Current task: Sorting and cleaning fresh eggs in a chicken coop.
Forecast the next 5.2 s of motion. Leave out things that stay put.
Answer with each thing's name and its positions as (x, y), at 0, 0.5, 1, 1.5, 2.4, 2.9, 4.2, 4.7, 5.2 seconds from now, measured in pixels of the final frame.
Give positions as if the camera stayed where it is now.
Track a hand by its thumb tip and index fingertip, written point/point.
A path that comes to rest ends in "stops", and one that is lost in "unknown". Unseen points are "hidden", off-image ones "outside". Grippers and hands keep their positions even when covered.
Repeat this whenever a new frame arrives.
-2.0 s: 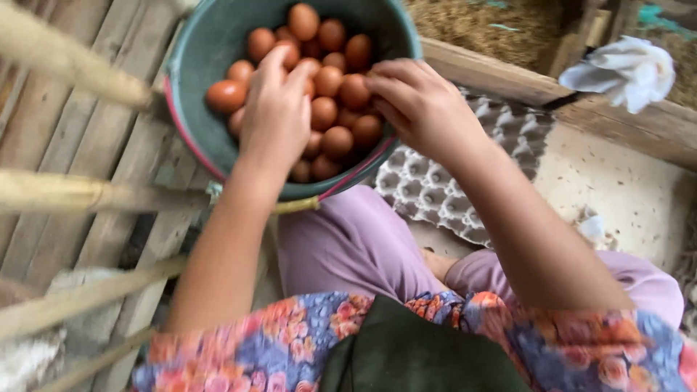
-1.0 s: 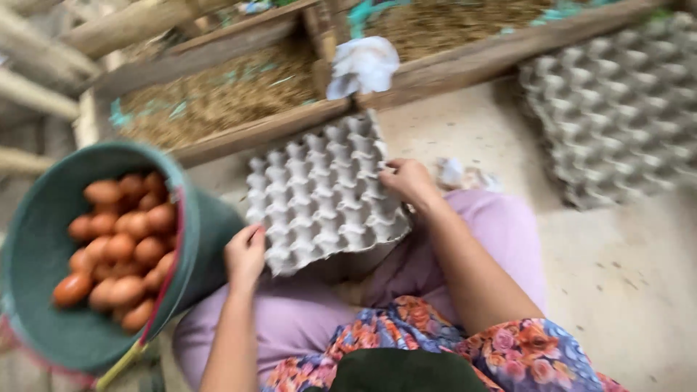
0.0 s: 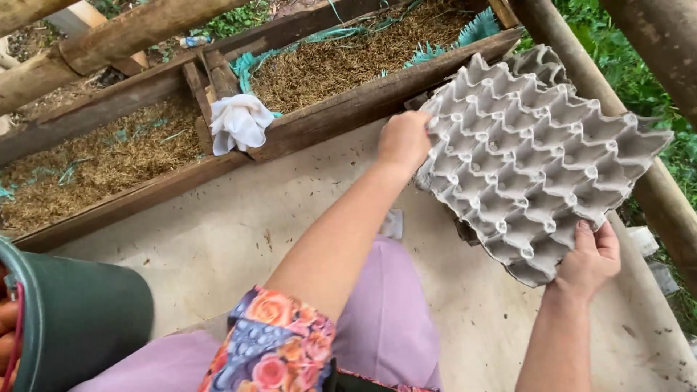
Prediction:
gray cardboard egg tray: (531, 166) (564, 170) (540, 167) (532, 164) hidden hidden (452, 177) stops
green bucket of eggs: (54, 321) (54, 321) (54, 321) (54, 321) (54, 321) (34, 299) (146, 253) (147, 253) (154, 249)
left hand: (417, 136)/(429, 130) (456, 134)/(461, 106) (439, 133)/(419, 110) (442, 169)/(432, 137) outside outside outside (14, 346)/outside (54, 318)/outside
right hand: (585, 226)/(594, 214) (593, 258)/(610, 248) (556, 252)/(577, 249) (537, 249)/(561, 248) (97, 274)/(91, 261) outside (142, 239)/(142, 207) (158, 232)/(153, 201) (173, 235)/(176, 205)

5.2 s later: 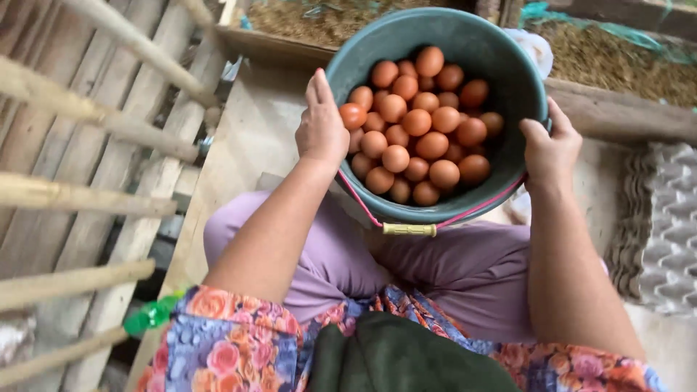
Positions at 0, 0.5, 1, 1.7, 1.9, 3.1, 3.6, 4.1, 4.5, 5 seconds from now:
white cleaning cloth: (531, 50) (531, 50) (531, 50) (567, 20) (570, 42) (487, 82) (488, 79) (481, 90) (484, 86) (495, 97)
brown egg: hidden hidden hidden hidden (434, 96) (459, 92) (464, 90) (465, 98) (470, 99) (475, 89)
left hand: (341, 125)/(316, 72) (354, 114)/(359, 79) (346, 104)/(347, 83) (400, 113)/(397, 96) (438, 125)/(440, 109) (458, 77)/(464, 68) (462, 75)/(470, 66) (457, 77)/(472, 60) (467, 75)/(476, 71) (474, 92)/(478, 65)
right hand: (530, 124)/(544, 98) (551, 109)/(577, 79) (530, 41)/(542, 23) (602, 7)/outside (618, 9)/outside (486, 79)/(489, 56) (489, 78)/(484, 56) (490, 88)/(480, 65) (493, 97)/(490, 67) (501, 103)/(492, 77)

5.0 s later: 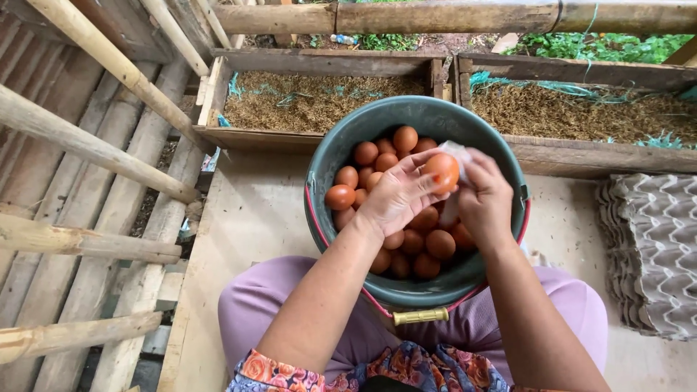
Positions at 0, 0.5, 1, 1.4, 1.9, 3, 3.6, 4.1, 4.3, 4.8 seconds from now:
white cleaning cloth: (457, 169) (458, 167) (461, 167) (456, 174) (462, 167) (445, 165) (456, 171) (445, 165) (450, 166) (461, 198)
left hand: (439, 175)/(439, 150) (450, 198)/(434, 153) (451, 191)/(439, 145) (452, 189)/(425, 146) (448, 185)/(431, 148) (446, 187)/(432, 149) (448, 190)/(430, 147) (440, 194)/(437, 156) (445, 196)/(444, 158) (463, 195)/(452, 150)
right hand: (464, 178)/(452, 159) (462, 178)/(452, 161) (458, 169)/(453, 158) (463, 188)/(444, 166) (469, 174)/(465, 154) (456, 165)/(452, 153) (468, 167)/(466, 157) (457, 170)/(456, 164) (462, 165)/(457, 157) (468, 170)/(462, 161)

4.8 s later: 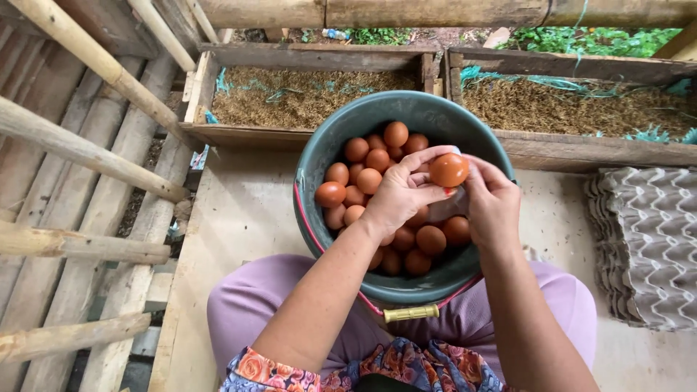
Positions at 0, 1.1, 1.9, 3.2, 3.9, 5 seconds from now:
white cleaning cloth: (457, 196) (452, 164) (445, 161) (459, 165) (460, 162) (454, 163)
left hand: (459, 193)/(448, 147) (449, 193)/(437, 144) (447, 198)/(437, 155) (455, 196)/(441, 156) (449, 192)/(444, 160) (448, 189)/(444, 151)
right hand: (464, 168)/(457, 158) (465, 163)/(460, 153) (459, 163)/(455, 157) (473, 160)/(465, 154) (474, 159)/(471, 148) (468, 170)/(467, 156)

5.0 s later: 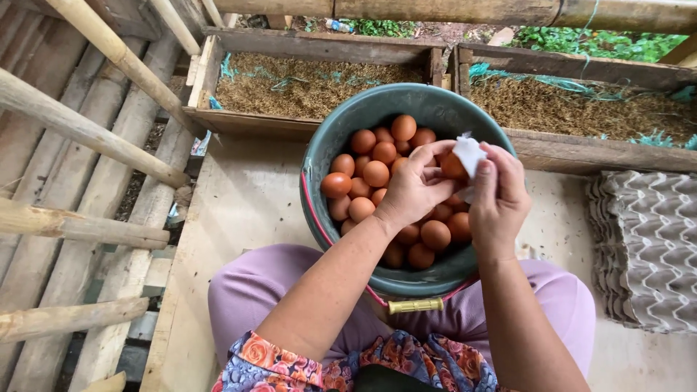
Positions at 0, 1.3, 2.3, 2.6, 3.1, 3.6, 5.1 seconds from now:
white cleaning cloth: (469, 156) (473, 154) (479, 158) (467, 154) (420, 145) (394, 119) (438, 162)
brown egg: (453, 166) (458, 168) (462, 173) (451, 170) (360, 96) (288, 91) (294, 112)
left hand: (460, 182)/(457, 143) (468, 193)/(455, 146) (464, 198)/(461, 149) (467, 191)/(458, 153) (384, 122)/(350, 74) (287, 102)/(289, 86) (420, 158)/(411, 146)
right hand: (483, 163)/(483, 149) (486, 159)/(485, 149) (500, 156)/(493, 149) (482, 161)/(480, 152) (435, 123)/(429, 118) (405, 101)/(407, 94) (452, 165)/(448, 156)

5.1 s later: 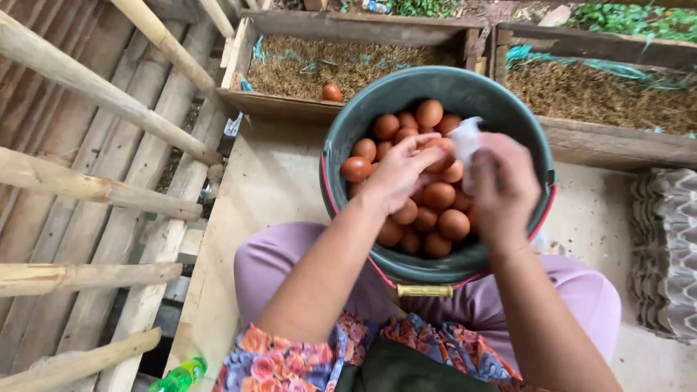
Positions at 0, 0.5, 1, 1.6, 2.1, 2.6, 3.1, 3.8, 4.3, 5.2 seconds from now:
white cleaning cloth: (466, 147) (482, 159) (449, 157) (471, 151) (477, 164) (440, 162) (461, 159) (452, 162) (459, 164) (458, 162)
brown egg: (438, 155) (454, 166) (448, 175) (459, 169) (453, 166) (441, 175) (447, 172) stops
left hand: (449, 143)/(441, 131) (442, 147)/(450, 157) (445, 156)/(455, 153) (451, 156)/(456, 148) (447, 149)/(449, 148) (439, 143)/(444, 155) (448, 141)/(455, 140) (444, 140)/(455, 148) (473, 192)/(461, 153) (465, 198)/(455, 158)
right hand: (481, 150)/(477, 141) (498, 155)/(496, 149) (461, 163)/(459, 154) (488, 156)/(486, 149) (496, 164)/(492, 152) (456, 167)/(453, 163) (474, 164)/(469, 155) (463, 171)/(457, 158) (472, 173)/(465, 161) (473, 167)/(467, 159)

